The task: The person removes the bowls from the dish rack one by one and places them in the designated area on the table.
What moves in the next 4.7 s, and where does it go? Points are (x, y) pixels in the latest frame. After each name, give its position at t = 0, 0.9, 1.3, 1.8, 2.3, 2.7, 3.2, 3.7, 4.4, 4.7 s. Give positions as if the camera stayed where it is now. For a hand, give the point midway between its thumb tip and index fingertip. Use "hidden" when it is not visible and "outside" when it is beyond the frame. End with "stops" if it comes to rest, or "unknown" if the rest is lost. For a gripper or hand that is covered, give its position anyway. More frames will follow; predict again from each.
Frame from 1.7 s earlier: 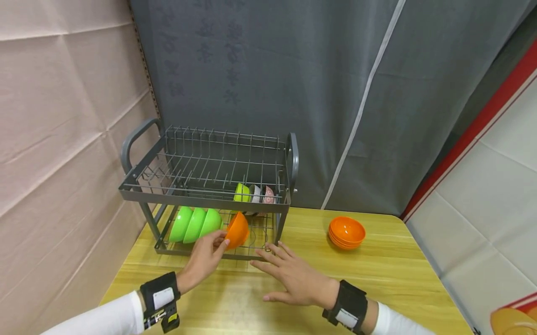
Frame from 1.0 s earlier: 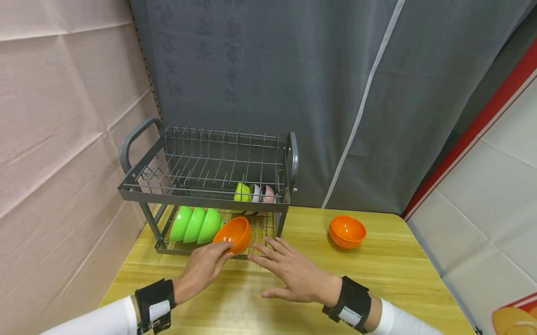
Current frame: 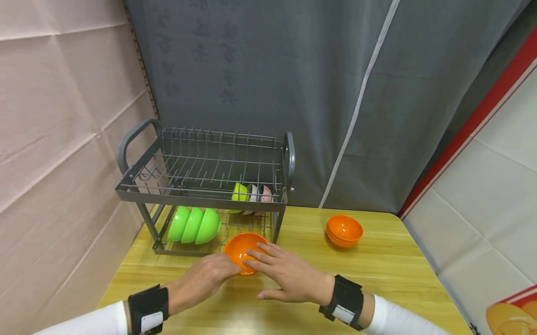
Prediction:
orange plastic bowl: (246, 252) (258, 258) (264, 260) (272, 260) (278, 260) (283, 258) (291, 255) (300, 251) (311, 246) (315, 244)
left hand: (239, 279) (250, 287) (255, 288) (258, 293) (260, 296) (262, 295) (268, 297) (272, 297) (281, 297) unknown
right hand: (251, 282) (266, 290) (272, 292) (280, 291) (286, 291) (291, 289) (299, 285) (309, 280) (317, 275) (321, 272)

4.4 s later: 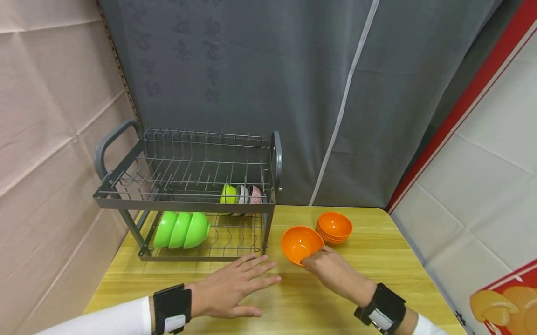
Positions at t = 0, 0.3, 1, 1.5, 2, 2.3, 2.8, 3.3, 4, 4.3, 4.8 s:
orange plastic bowl: (302, 245) (305, 242) (313, 238) (319, 235) (327, 230) (332, 228) (337, 225) (340, 222) (340, 220) (339, 219) (336, 223)
right hand: (309, 274) (313, 271) (321, 266) (325, 262) (332, 255) (336, 253) (341, 248) (344, 242) (342, 237) (341, 236) (336, 232)

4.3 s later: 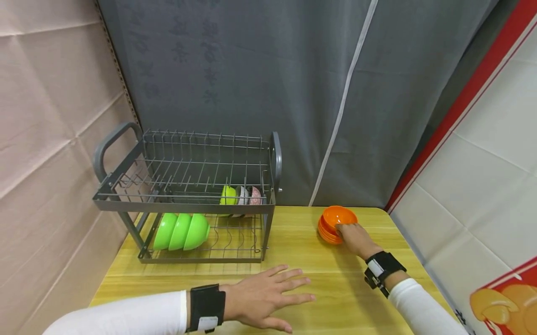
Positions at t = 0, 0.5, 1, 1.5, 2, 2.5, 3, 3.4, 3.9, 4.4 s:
left hand: (306, 318) (305, 313) (302, 306) (297, 302) (289, 298) (279, 291) (273, 285) (268, 280) (262, 275) (251, 267)
right hand: (341, 236) (335, 233) (322, 237) (315, 242) (307, 249) (298, 255) (291, 261) (287, 265) (279, 272) (273, 274)

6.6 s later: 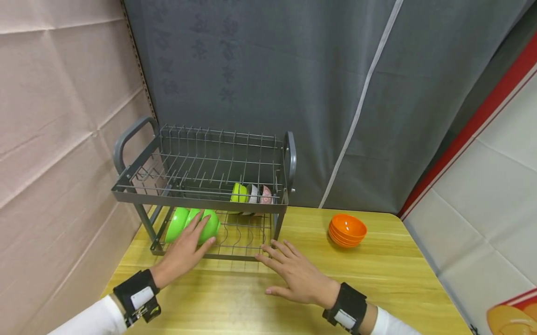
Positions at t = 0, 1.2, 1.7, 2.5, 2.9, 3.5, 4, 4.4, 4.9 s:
green plastic bowl: (210, 224) (208, 226) (210, 226) (225, 230) (232, 238) (241, 243) (247, 247) (250, 249) (254, 251)
left hand: (212, 228) (204, 226) (203, 230) (222, 245) (228, 258) (234, 270) (235, 272) (238, 275) (246, 277)
right hand: (260, 275) (250, 272) (245, 266) (245, 257) (243, 259) (245, 272) (254, 275) (261, 278) (264, 280)

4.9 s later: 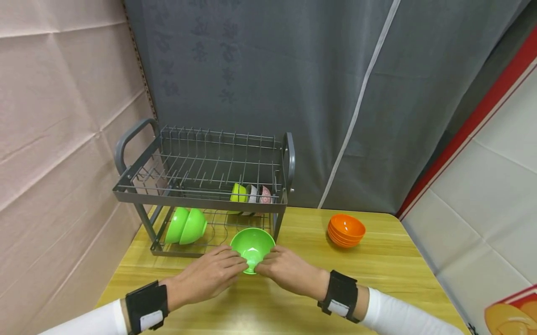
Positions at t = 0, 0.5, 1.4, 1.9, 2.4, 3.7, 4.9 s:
green plastic bowl: (253, 249) (256, 251) (267, 254) (273, 256) (279, 258) (294, 257) (306, 247)
left hand: (245, 275) (250, 280) (253, 286) (256, 286) (261, 284) (278, 283) (293, 286)
right hand: (264, 279) (266, 280) (279, 283) (284, 287) (291, 289) (306, 289) (315, 275)

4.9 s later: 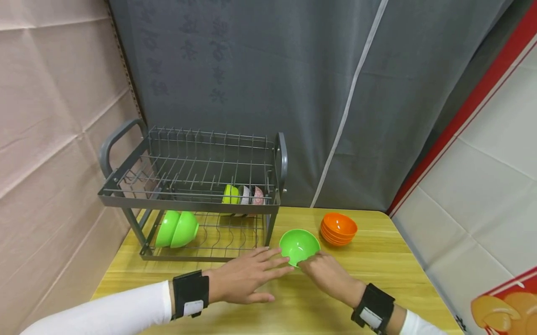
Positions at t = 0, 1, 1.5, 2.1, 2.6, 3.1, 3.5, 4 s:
green plastic bowl: (300, 248) (307, 237) (308, 239) stops
right hand: (309, 275) (311, 260) (313, 260) (308, 258) (303, 254) (294, 258) (287, 260) (280, 266)

